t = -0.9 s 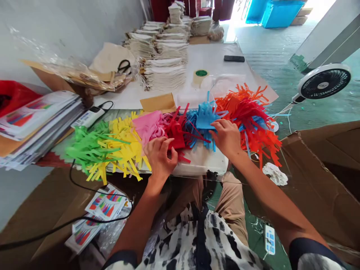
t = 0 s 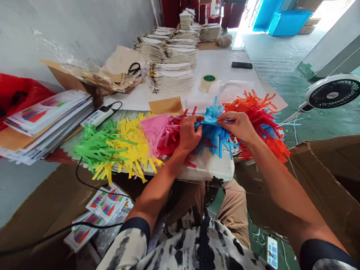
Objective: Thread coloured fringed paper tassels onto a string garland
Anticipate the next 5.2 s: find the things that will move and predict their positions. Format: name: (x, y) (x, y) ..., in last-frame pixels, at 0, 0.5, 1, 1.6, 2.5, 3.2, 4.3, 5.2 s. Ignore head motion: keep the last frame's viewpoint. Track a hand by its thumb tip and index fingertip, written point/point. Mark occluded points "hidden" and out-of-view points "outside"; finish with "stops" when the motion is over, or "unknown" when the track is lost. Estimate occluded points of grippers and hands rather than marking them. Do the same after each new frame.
blue fringed tissue tassel: (212, 120) (213, 118) (213, 117) (219, 117) (270, 233) (224, 168) (228, 178) (227, 169)
left hand: (199, 126)/(204, 120) (203, 128)/(205, 122) (207, 125)/(205, 116) (214, 129)/(204, 121) (279, 243)/(258, 225) (206, 157)/(204, 143) (221, 183)/(219, 182) (209, 174)/(215, 171)
right hand: (217, 122)/(217, 122) (220, 114)/(222, 113) (216, 108)/(216, 107) (226, 97)/(229, 96) (322, 251)/(312, 184) (233, 163)/(243, 167) (242, 190)/(242, 193) (245, 186)/(240, 181)

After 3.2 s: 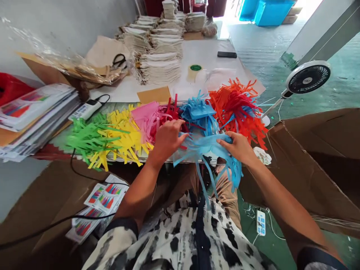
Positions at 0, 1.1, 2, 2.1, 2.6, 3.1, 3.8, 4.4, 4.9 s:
blue fringed tissue tassel: (210, 146) (215, 155) (213, 147) (212, 147) (213, 150) (211, 150) (213, 148) (214, 152) (210, 154)
left hand: (194, 137)/(192, 126) (208, 159)/(207, 159) (198, 153)/(203, 150) (198, 155)/(204, 151) (203, 156)/(201, 157) (202, 148)/(199, 150) (213, 162)/(217, 152) (208, 164)/(213, 156) (178, 137)/(178, 135)
right hand: (217, 141)/(226, 143) (226, 163)/(227, 166) (228, 159)/(224, 156) (228, 162)/(222, 159) (223, 156)/(225, 161) (220, 149)/(226, 156) (220, 147)/(225, 155) (220, 168)/(212, 158) (223, 168)/(216, 162)

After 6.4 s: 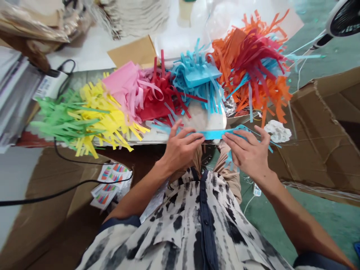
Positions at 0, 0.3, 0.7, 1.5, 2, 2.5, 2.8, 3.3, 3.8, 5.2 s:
blue fringed tissue tassel: (213, 135) (210, 135) (216, 133) (213, 133) (209, 134) (216, 133) (215, 133) (214, 132) (213, 139) (173, 109)
left hand: (196, 141)/(204, 140) (180, 135)/(186, 135) (210, 136)/(210, 137) (203, 132)/(200, 130) (185, 135)/(191, 136) (212, 133)/(209, 135) (210, 132)/(204, 132) (204, 134)/(209, 131) (209, 145)/(213, 141) (175, 78)/(180, 89)
right hand: (230, 144)/(220, 140) (228, 144)/(224, 140) (224, 137)/(223, 134) (225, 131)/(229, 133) (231, 140)/(222, 137) (224, 133)/(222, 133) (224, 130)/(224, 131) (223, 133)/(216, 132) (218, 140)/(215, 141) (182, 42)/(182, 45)

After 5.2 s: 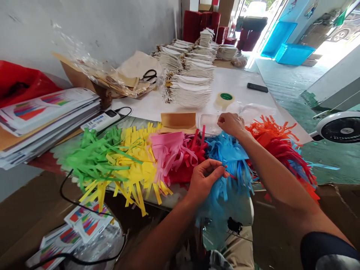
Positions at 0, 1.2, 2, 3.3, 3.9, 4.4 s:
blue fringed tissue tassel: (217, 191) (244, 210) (252, 226) (249, 224) stops
left hand: (227, 167)/(223, 169) (291, 250)/(281, 244) outside/(299, 268) (296, 262)/(288, 253) (293, 254)/(283, 247) (282, 244)/(276, 251)
right hand: (221, 122)/(219, 123) (300, 252)/(292, 248) outside (313, 265)/(305, 263) (302, 257)/(293, 249) (308, 240)/(304, 242)

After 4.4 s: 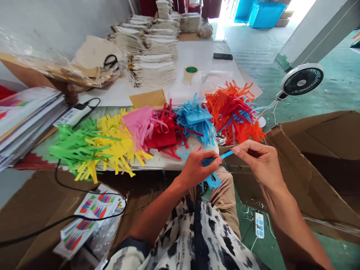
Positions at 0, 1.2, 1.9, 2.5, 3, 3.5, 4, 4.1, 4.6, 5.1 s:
blue fringed tissue tassel: (213, 161) (232, 110) stops
red fringed tissue sheet: (164, 136) (164, 136) (150, 138) (135, 103) (192, 150) (217, 199) (211, 159) (211, 156) (211, 166) (210, 159)
left hand: (221, 160)/(219, 166) (163, 142)/(166, 142) (155, 141)/(136, 133) (124, 140)/(118, 129) (185, 151)/(171, 148) (229, 192)/(220, 180) (191, 148)/(187, 136) (198, 153)/(193, 133) (205, 174)/(212, 166) (203, 162)/(199, 166)
right hand: (231, 150)/(232, 153) (204, 132)/(200, 128) (160, 128)/(158, 131) (141, 71)/(138, 79) (215, 143)/(213, 145) (231, 184)/(220, 179) (221, 148)/(231, 153) (218, 146)/(228, 150) (218, 180)/(212, 162) (222, 164)/(223, 170)

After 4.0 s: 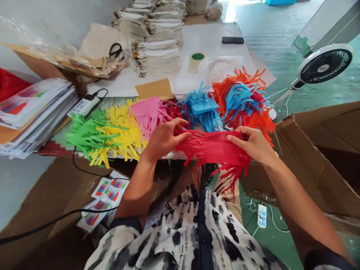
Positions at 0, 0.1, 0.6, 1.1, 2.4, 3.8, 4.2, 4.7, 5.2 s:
red fringed tissue sheet: (217, 148) (216, 146) (216, 156) (215, 149) (219, 148) (217, 152) (215, 154) stops
left hand: (197, 136)/(192, 125) (204, 142)/(198, 122) (209, 163)/(217, 156) (207, 152)/(204, 155) (217, 161)/(223, 150) (209, 161)/(214, 158) (211, 159)/(210, 159) (203, 149)/(197, 153) (205, 149)/(208, 145)
right hand: (227, 137)/(238, 143) (224, 136)/(234, 140) (222, 169)/(217, 152) (227, 153)/(228, 159) (224, 150)/(230, 157) (227, 163)/(222, 160) (224, 161)/(218, 156) (226, 155)/(228, 156) (226, 157)/(222, 152)

